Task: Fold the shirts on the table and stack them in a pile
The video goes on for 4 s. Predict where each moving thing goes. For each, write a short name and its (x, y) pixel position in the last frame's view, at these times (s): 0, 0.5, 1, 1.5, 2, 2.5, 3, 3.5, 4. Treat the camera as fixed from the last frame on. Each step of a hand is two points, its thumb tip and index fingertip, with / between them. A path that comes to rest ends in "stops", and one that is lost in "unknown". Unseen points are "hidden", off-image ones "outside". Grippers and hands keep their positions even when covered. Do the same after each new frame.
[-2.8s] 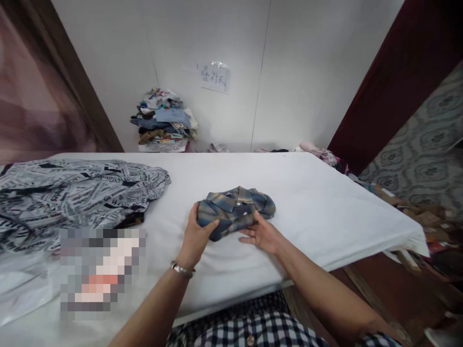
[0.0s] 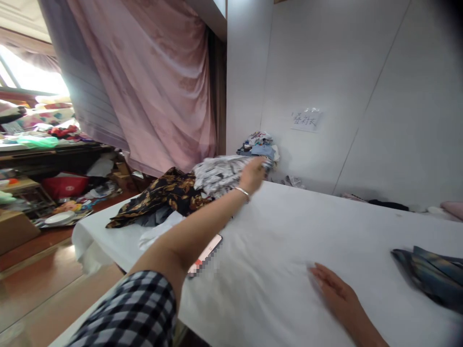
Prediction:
black-and-white newspaper print shirt: (226, 174) (312, 238) (314, 237) (309, 242) (325, 257) (323, 265) (327, 264) (347, 154) (334, 128)
left hand: (260, 167)/(266, 162) (346, 284)/(360, 280) (326, 284)/(316, 267) (342, 308)/(346, 307) (265, 254)/(261, 240) (254, 246)/(253, 252) (299, 277)/(303, 264) (276, 250)/(258, 220) unknown
right hand: (320, 278)/(314, 264) (342, 269)/(340, 265) (329, 297)/(319, 261) (345, 274)/(341, 256) (416, 286)/(393, 268) unknown

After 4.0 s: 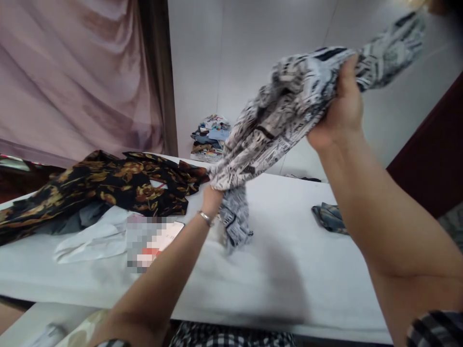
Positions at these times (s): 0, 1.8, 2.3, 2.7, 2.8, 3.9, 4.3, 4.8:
black-and-white newspaper print shirt: (282, 118) (244, 202) (247, 205) (248, 206) (246, 206) (242, 206) (247, 213) (251, 208)
right hand: (350, 78)/(313, 88) (314, 223)/(316, 215) (321, 222)/(315, 216) (324, 220)/(318, 215) (324, 220)/(319, 213) (323, 217)/(317, 220) (311, 225)/(313, 216) (324, 204)/(325, 200)

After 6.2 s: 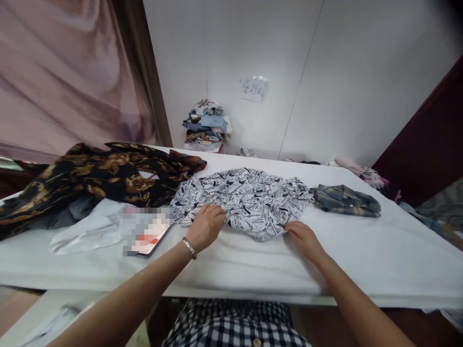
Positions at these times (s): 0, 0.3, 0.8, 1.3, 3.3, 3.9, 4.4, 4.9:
black-and-white newspaper print shirt: (242, 202) (241, 208) (240, 203) (242, 200) (242, 221) (234, 217) (240, 222) (244, 220)
left hand: (223, 222)/(226, 224) (234, 259)/(239, 263) (247, 245)/(252, 237) (202, 219)/(203, 219) (205, 267)/(205, 261) unknown
right hand: (290, 231)/(283, 232) (266, 228)/(258, 217) (265, 261)/(262, 263) (337, 250)/(334, 253) unknown

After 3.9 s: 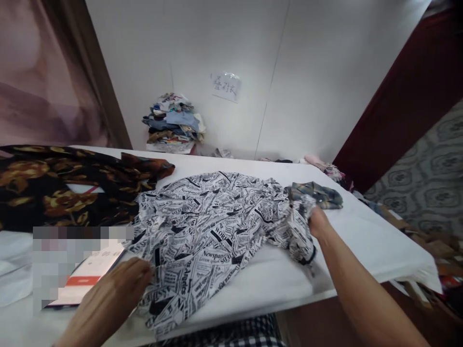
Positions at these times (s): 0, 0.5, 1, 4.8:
black-and-white newspaper print shirt: (210, 229) (218, 232) (222, 229) (205, 206)
right hand: (297, 204)/(291, 206) (262, 185)/(265, 179) (272, 182)/(275, 182) (274, 197)/(268, 194)

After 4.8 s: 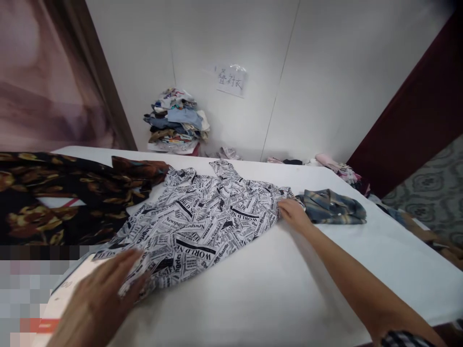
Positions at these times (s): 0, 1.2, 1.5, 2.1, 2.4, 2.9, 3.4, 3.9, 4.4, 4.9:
black-and-white newspaper print shirt: (203, 222) (218, 246) (224, 242) (225, 246) (243, 239) (233, 236) (222, 237) (213, 248) stops
left hand: (146, 278)/(147, 254) (119, 317)/(144, 281) (102, 312)/(125, 306) (214, 196)/(221, 196) (240, 183)/(248, 181) (235, 162)/(235, 163) unknown
right hand: (283, 210)/(276, 205) (319, 267)/(303, 254) (284, 273)/(276, 259) (283, 254)/(275, 247) (283, 257)/(274, 253) (284, 254)/(275, 244) (283, 253)/(278, 253) (295, 239)/(294, 237) (297, 243)/(297, 234) (295, 253)/(293, 239)

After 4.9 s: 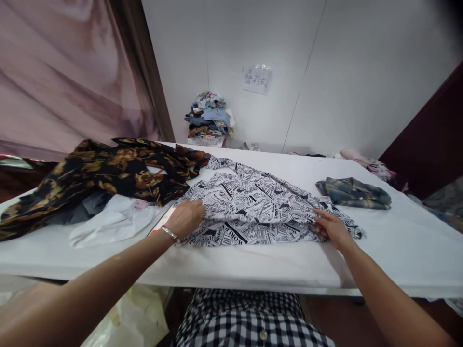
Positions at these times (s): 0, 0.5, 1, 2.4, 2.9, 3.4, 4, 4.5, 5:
black-and-white newspaper print shirt: (250, 207) (252, 207) (252, 207) (242, 217) (245, 212) (249, 217) (252, 215) (258, 215) (259, 215)
left hand: (198, 213)/(201, 214) (190, 228)/(197, 231) (213, 222)/(213, 215) (215, 174)/(214, 173) (216, 164)/(215, 163) (212, 207)/(216, 209) (227, 208)/(228, 203) (227, 200)/(227, 204) (231, 215)/(225, 221)
right hand: (313, 217)/(312, 209) (316, 226)/(310, 222) (302, 213)/(297, 206) (278, 146)/(279, 147) unknown

